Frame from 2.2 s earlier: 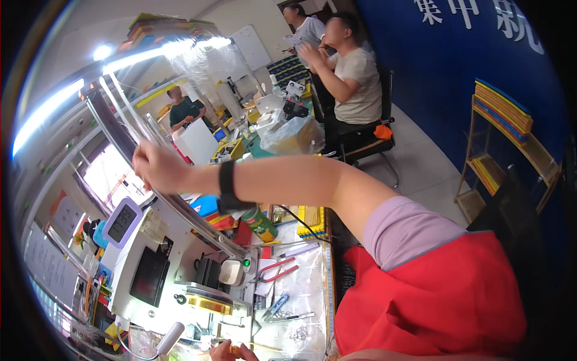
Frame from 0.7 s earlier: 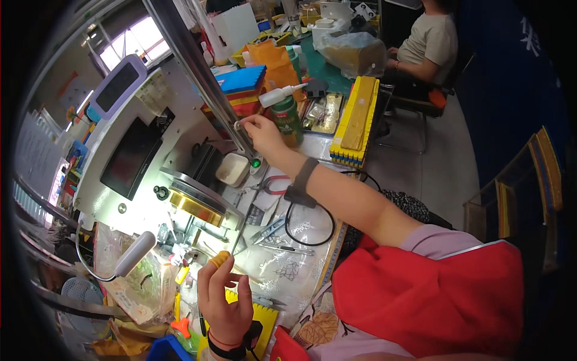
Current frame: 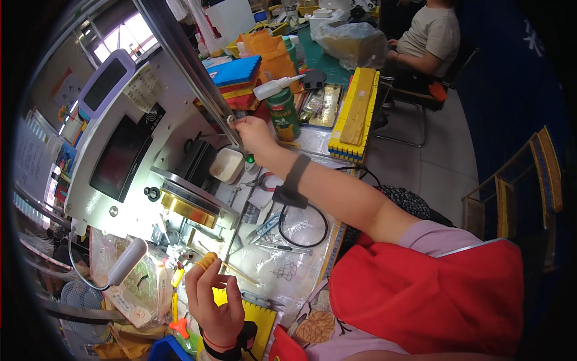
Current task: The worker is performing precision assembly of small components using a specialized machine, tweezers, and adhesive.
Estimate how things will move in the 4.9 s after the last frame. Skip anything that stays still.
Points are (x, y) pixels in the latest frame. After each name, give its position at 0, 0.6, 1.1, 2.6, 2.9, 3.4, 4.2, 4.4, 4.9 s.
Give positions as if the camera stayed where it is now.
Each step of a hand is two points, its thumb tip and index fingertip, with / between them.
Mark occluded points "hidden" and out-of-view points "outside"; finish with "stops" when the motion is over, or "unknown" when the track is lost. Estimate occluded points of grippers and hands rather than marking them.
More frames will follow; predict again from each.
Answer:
small olive-handled snips: hidden hidden hidden (321, 74) (319, 79) (310, 83) (306, 83) (306, 83) (312, 80)
left hand: (229, 280)/(217, 261) (225, 280)/(213, 261) (220, 280)/(211, 261) (243, 263)/(243, 246) (239, 267)/(237, 251) stops
right hand: (233, 125)/(228, 128) (232, 123)/(228, 127) (225, 129)/(221, 134) (313, 79)/(315, 80) (313, 66)/(313, 89) (310, 75)/(307, 90) stops

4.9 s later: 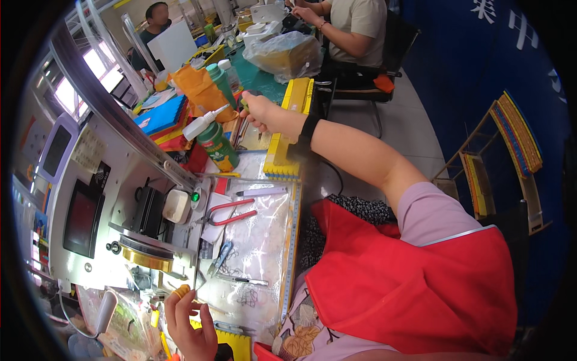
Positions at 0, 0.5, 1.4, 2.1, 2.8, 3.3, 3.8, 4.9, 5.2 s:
left hand: (201, 306)/(192, 292) (212, 305)/(206, 295) (226, 291)/(222, 291) (201, 312)/(195, 313) (133, 224)/(120, 213) (127, 232)/(119, 220) (161, 326)/(138, 306) (182, 321)/(166, 322) (165, 308)/(136, 299)
right hand: (241, 98)/(242, 116) (251, 144)/(241, 135) (242, 288)/(228, 287) (200, 308)/(196, 299) (253, 218)/(256, 213) (169, 319)/(169, 310) (146, 283)/(147, 285) (146, 286)/(148, 285) (147, 290)/(152, 286)

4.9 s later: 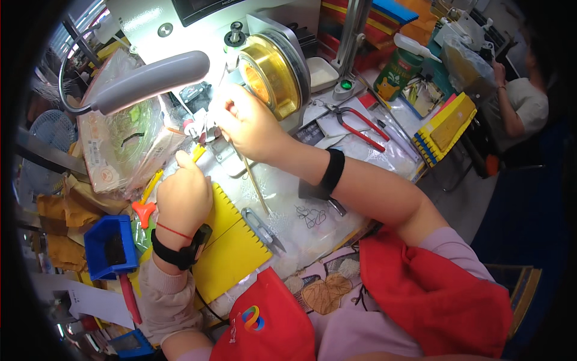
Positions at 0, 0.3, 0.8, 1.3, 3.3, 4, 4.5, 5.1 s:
left hand: (202, 179)/(184, 167) (201, 153)/(180, 116) (194, 179)/(174, 162) (196, 182)/(175, 166) (180, 156)/(188, 146) (186, 150)/(185, 112) (209, 141)/(209, 131) (204, 178)/(184, 166)
right hand: (210, 112)/(213, 113) (208, 118)/(217, 118) (202, 123)/(210, 121) (221, 132)/(223, 126) (227, 149)/(227, 127) (204, 119)/(213, 120) stops

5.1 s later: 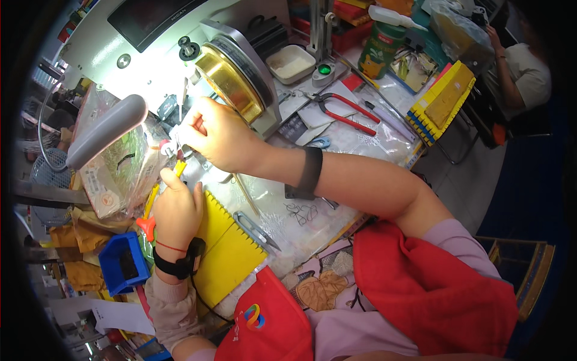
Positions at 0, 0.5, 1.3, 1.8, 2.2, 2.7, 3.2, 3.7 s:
thin wooden stick: (244, 190) (244, 190) (244, 188) (244, 154) (244, 165) (241, 164) (253, 172) hidden
left hand: (196, 184)/(175, 176) (166, 63)/(176, 63) (153, 128)/(151, 108) (146, 141)/(154, 135) (152, 130)/(154, 120) (153, 131)/(157, 121) (168, 152)/(175, 149) (173, 167)/(169, 152)
right hand: (181, 132)/(193, 129) (189, 128)/(191, 131) (232, 169)/(227, 165) (252, 190)/(257, 174) (248, 193)/(244, 176) (262, 186)/(254, 182) (318, 201)/(302, 195) (328, 169)/(321, 158)

